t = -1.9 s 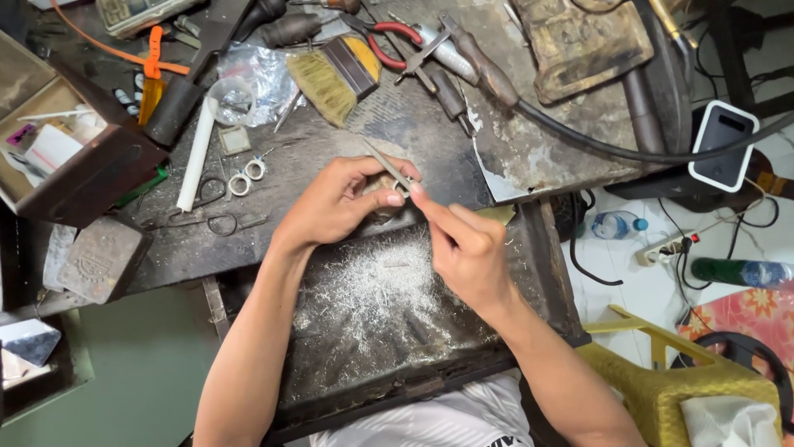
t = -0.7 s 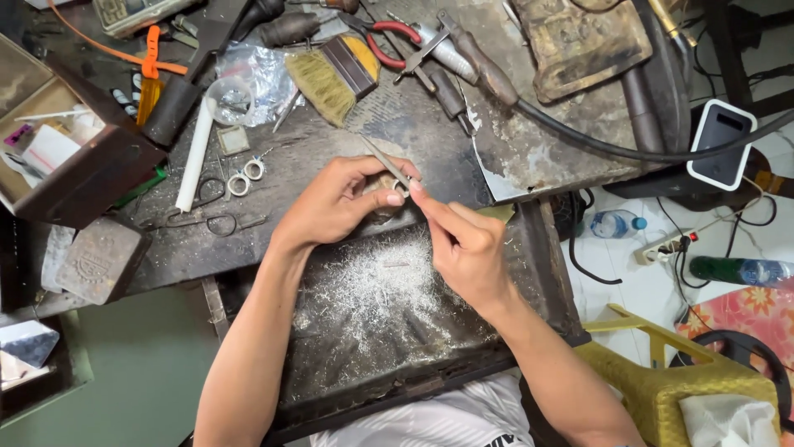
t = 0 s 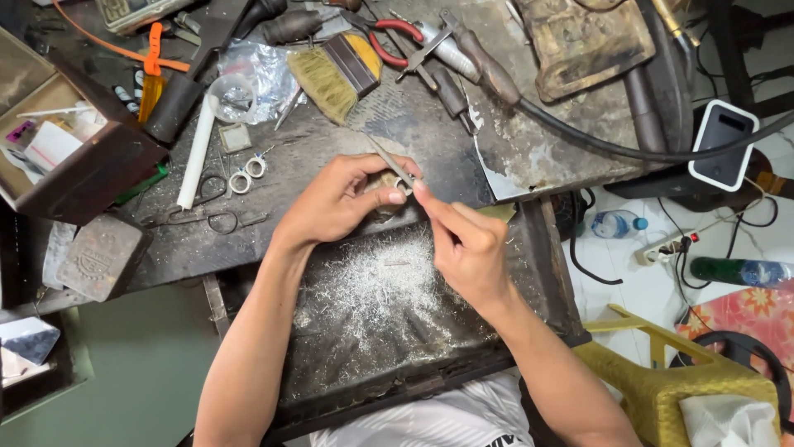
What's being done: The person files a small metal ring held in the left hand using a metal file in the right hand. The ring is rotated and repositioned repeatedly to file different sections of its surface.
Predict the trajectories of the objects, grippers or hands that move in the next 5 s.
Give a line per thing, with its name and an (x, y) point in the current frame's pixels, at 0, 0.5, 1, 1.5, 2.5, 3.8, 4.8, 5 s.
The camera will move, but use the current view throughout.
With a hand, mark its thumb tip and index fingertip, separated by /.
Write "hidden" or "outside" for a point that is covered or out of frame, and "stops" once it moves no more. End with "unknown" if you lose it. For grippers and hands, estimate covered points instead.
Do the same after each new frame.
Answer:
metal hand file: (396, 168) (406, 180) (414, 189) (393, 166) (417, 195) (403, 171) (411, 192) (392, 170)
right hand: (434, 211)/(409, 192) (444, 225)/(419, 204) (451, 229)/(426, 210) (436, 209)/(410, 191) (451, 234)/(427, 214) (441, 214)/(416, 196) (445, 228)/(419, 211) (431, 211)/(405, 195)

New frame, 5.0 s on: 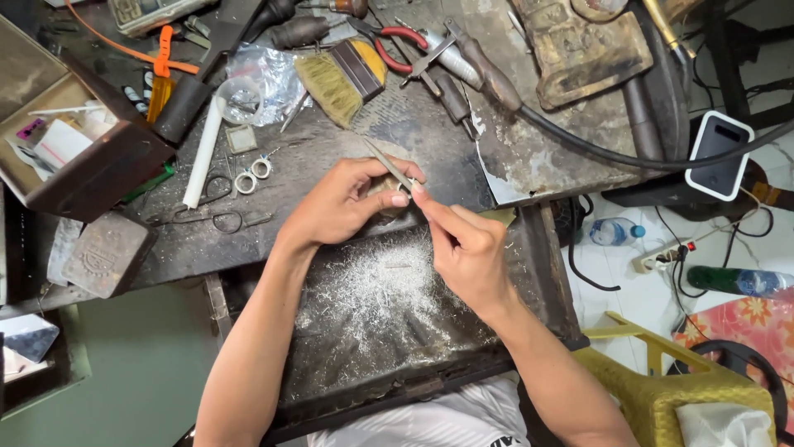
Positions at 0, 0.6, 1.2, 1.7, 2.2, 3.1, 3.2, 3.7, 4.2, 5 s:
metal hand file: (396, 173) (417, 193) (413, 188) (409, 182) (403, 177) (403, 173) (401, 174) (419, 196) (403, 177) (407, 178)
right hand: (433, 214)/(408, 197) (453, 232)/(429, 213) (450, 231)/(426, 212) (445, 224)/(419, 207) (442, 222)/(417, 203) (434, 212)/(412, 198) (437, 219)/(414, 201) (451, 238)/(429, 219) (433, 215)/(410, 199) (439, 221)/(417, 205)

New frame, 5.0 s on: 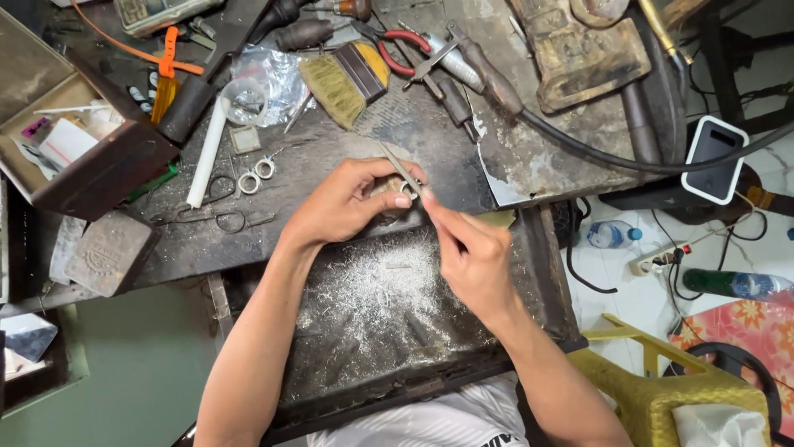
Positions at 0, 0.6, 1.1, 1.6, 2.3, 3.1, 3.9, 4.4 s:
metal hand file: (409, 179) (412, 178) (415, 183) (419, 196) (421, 202) (413, 184) (405, 174) (418, 193)
right hand: (441, 221)/(419, 206) (442, 218)/(422, 202) (446, 224)/(427, 208) (450, 236)/(429, 217) (451, 240)/(429, 224) (444, 224)/(422, 208) (435, 214)/(415, 204) (447, 230)/(424, 219)

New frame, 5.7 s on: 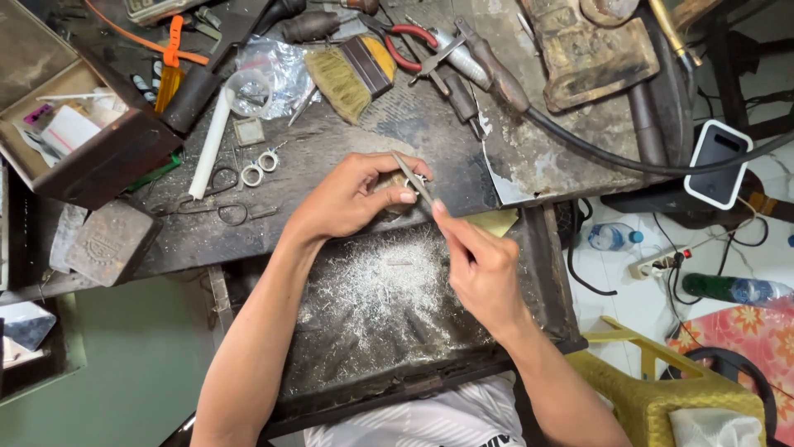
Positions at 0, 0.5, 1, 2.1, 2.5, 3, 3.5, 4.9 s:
right hand: (452, 230)/(430, 218) (441, 217)/(421, 207) (446, 225)/(424, 215) (457, 233)/(437, 224) (457, 234)/(439, 224) (440, 212)/(423, 202) (450, 236)/(433, 226) (455, 238)/(436, 227)

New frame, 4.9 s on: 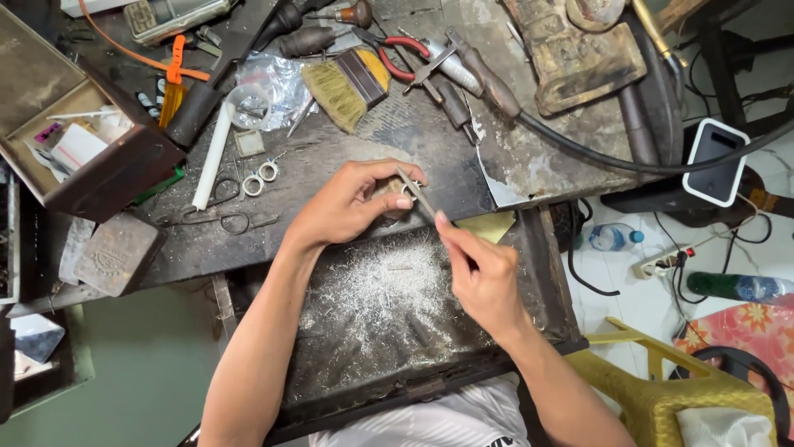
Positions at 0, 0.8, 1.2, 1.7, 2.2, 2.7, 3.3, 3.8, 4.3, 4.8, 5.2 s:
small silver ring: (409, 191) (411, 193) (410, 192) (408, 192) (410, 190) (411, 193) (411, 192) (402, 193) (395, 196) (396, 206) (398, 207)
metal hand file: (422, 200) (416, 191) (417, 189) (407, 178) (421, 198) (409, 177) (423, 202) (443, 194) (408, 200) (412, 208) (410, 208)
left hand: (410, 206)/(425, 182) (410, 203)/(426, 180) (411, 205)/(425, 181) (413, 202)/(426, 180) (410, 202)/(426, 179) (416, 204)/(432, 178) (411, 202)/(427, 178) (419, 215)/(397, 188) (408, 207)/(389, 190) (395, 206)/(397, 215) (391, 204)/(396, 216)
right hand: (450, 242)/(432, 231) (444, 232)/(425, 223) (446, 228)/(427, 219) (435, 217)/(418, 209) (449, 239)/(430, 230) (436, 216)/(419, 210) (448, 239)/(431, 236) (460, 236)/(452, 203) (437, 238)/(416, 217) (442, 247)/(424, 231) (437, 243)/(416, 228)

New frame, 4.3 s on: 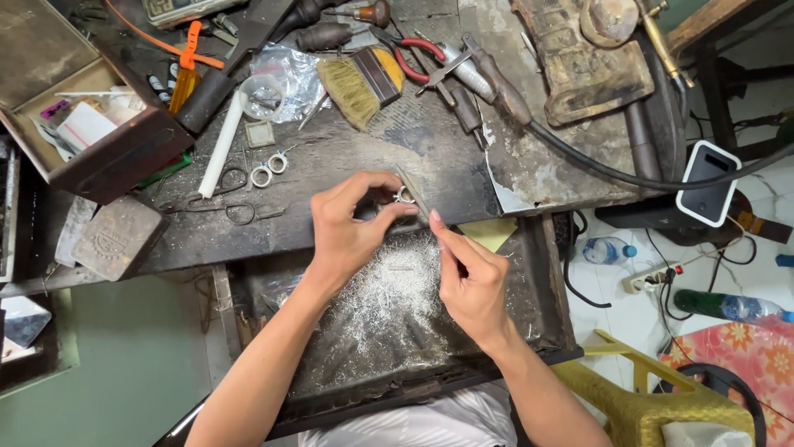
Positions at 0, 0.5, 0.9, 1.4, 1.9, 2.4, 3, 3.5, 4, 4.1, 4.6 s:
metal hand file: (418, 200) (421, 208) (419, 208) (413, 193) (420, 200) (420, 204) (411, 185) (423, 212) (414, 184) (423, 211) (417, 198)
left hand: (417, 207)/(400, 188) (404, 205)/(406, 214) (401, 203)/(405, 215) (401, 201)/(406, 213) (412, 204)/(403, 193) (412, 206)/(406, 207) stops
right hand: (444, 239)/(425, 217) (448, 249)/(432, 232) (443, 244)/(424, 228) (443, 235)/(423, 221) (445, 239)/(424, 219) (446, 246)/(426, 227) (436, 227)/(417, 211) (449, 253)/(430, 238) (443, 232)/(422, 216) (448, 250)/(429, 233) (445, 239)/(424, 224)

